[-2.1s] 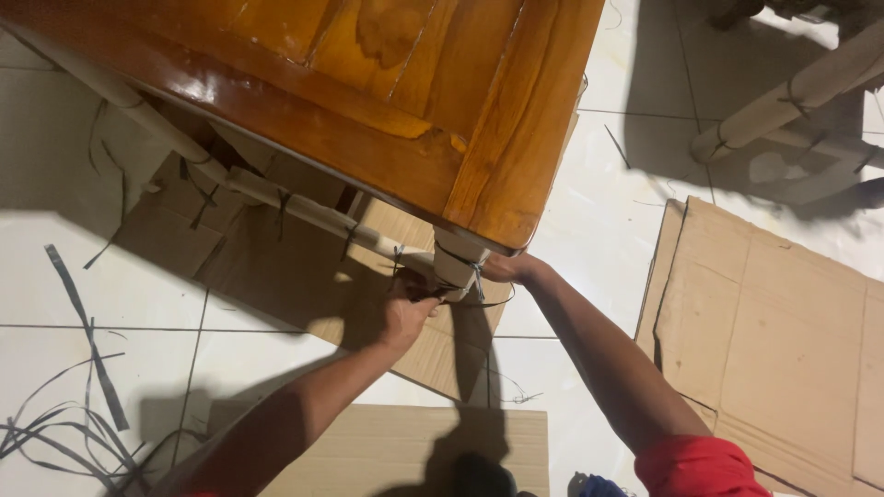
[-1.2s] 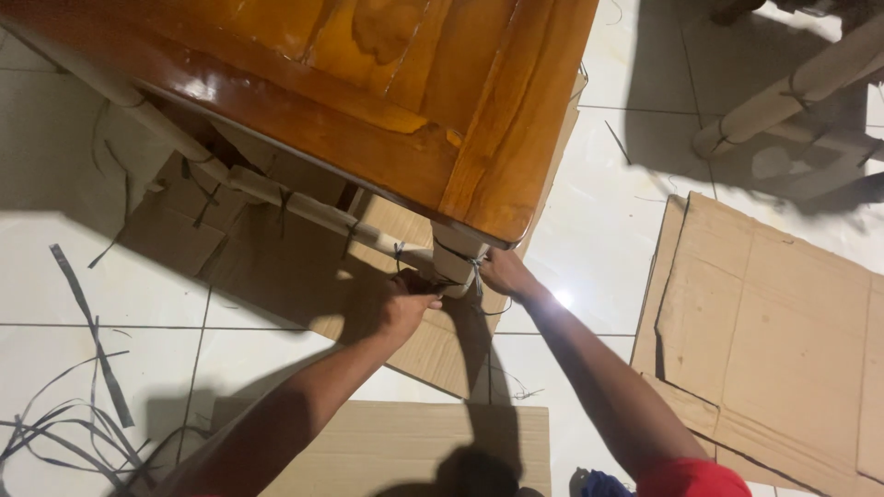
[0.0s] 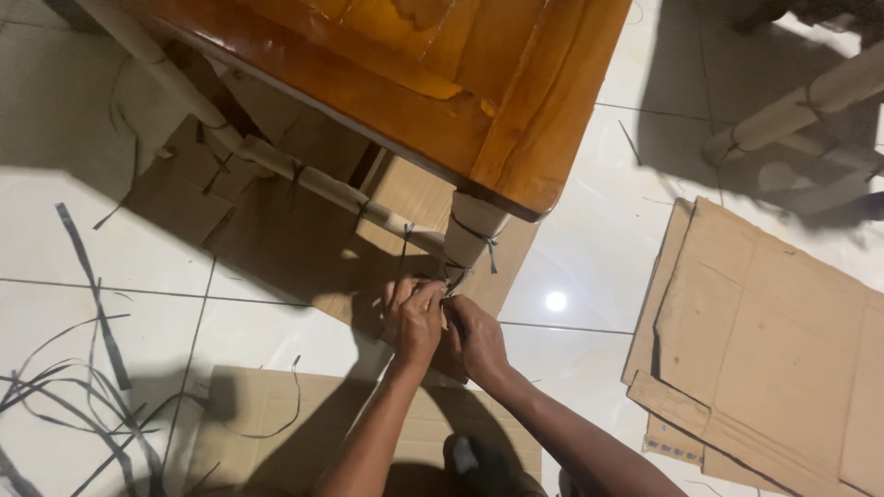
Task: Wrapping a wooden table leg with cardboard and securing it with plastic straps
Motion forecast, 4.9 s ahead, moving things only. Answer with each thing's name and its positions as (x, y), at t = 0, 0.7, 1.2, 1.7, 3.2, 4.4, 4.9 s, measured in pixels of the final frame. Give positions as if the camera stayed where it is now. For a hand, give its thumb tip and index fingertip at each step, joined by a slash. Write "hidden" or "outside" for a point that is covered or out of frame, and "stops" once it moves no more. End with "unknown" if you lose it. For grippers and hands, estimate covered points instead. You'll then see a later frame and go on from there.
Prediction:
left hand: (444, 292)/(446, 289) (452, 290)/(455, 292) (457, 308)/(458, 305) (451, 311)/(457, 308) (458, 308)/(458, 305) (459, 311)/(461, 308) (455, 313)/(456, 314)
right hand: (448, 322)/(444, 314) (444, 339)/(440, 333) (446, 358)/(441, 345) (457, 303)/(455, 300) (472, 313)/(476, 317) (474, 317)/(470, 314) (472, 316)/(462, 303)

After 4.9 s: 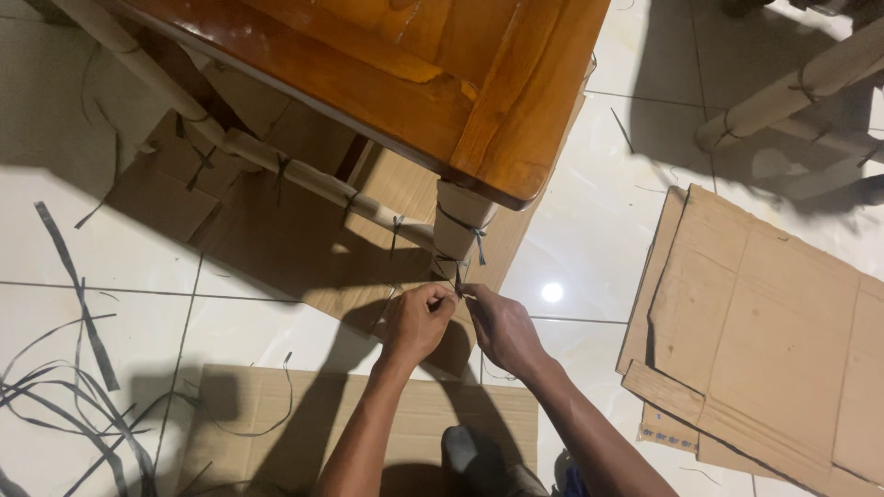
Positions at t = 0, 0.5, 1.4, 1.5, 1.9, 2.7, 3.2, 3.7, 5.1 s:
left hand: (453, 301)/(454, 303) (448, 288)/(450, 294) (432, 275)/(445, 289) (444, 285)/(451, 283) (444, 296)/(449, 286) (428, 286)/(432, 282) (420, 279)/(421, 281) (431, 278)/(430, 283) (423, 268)/(425, 265)
right hand: (470, 305)/(460, 292) (467, 299)/(462, 294) (464, 295)/(462, 297) (463, 293)/(461, 296) (462, 291)/(460, 295) (482, 284)/(479, 283) (485, 273)/(489, 275) (483, 272)/(487, 276) (480, 265)/(479, 265)

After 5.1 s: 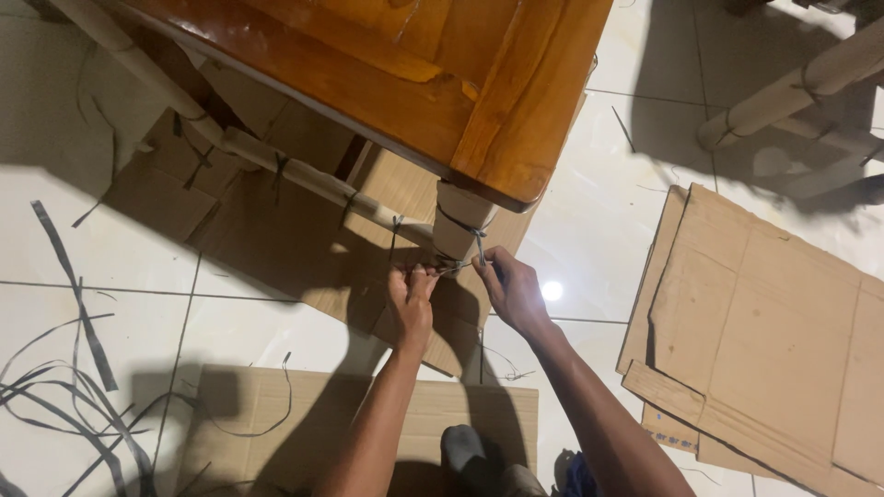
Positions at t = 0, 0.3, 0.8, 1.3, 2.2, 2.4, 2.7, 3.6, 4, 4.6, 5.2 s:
left hand: (422, 268)/(423, 265) (421, 269)/(423, 268) (433, 277)/(440, 285) (428, 276)/(434, 282) (441, 289)/(445, 295) (439, 286)/(443, 293) (439, 280)/(442, 284) (450, 276)/(445, 283) stops
right hand: (479, 265)/(478, 265) (480, 269)/(476, 271) (476, 293)/(465, 276) (473, 296)/(464, 278) (467, 290)/(455, 279) (468, 292)/(457, 283) (461, 296)/(459, 290) (461, 288)/(459, 283) (457, 281)/(469, 279) (457, 282)/(459, 277) (459, 287)/(454, 279)

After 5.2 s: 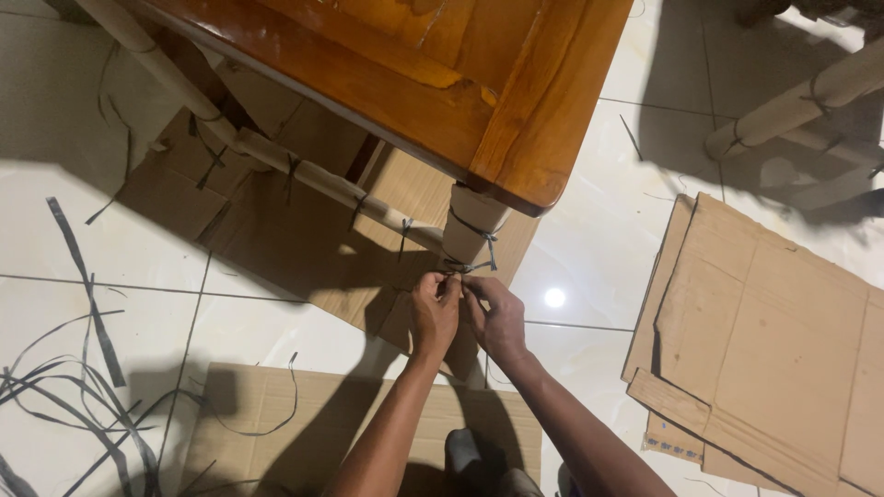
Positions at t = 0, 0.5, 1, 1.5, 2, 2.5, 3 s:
left hand: (458, 281)/(454, 287) (454, 285)/(455, 286) (456, 291)/(460, 283) (442, 280)/(445, 281) (439, 274)/(437, 274) (438, 277)/(434, 276) (429, 272)/(431, 268)
right hand: (466, 290)/(461, 282) (461, 287)/(462, 284) (465, 286)/(460, 289) (471, 289)/(470, 289) (484, 292)/(483, 301) (470, 317)/(467, 324) (441, 342)/(444, 347)

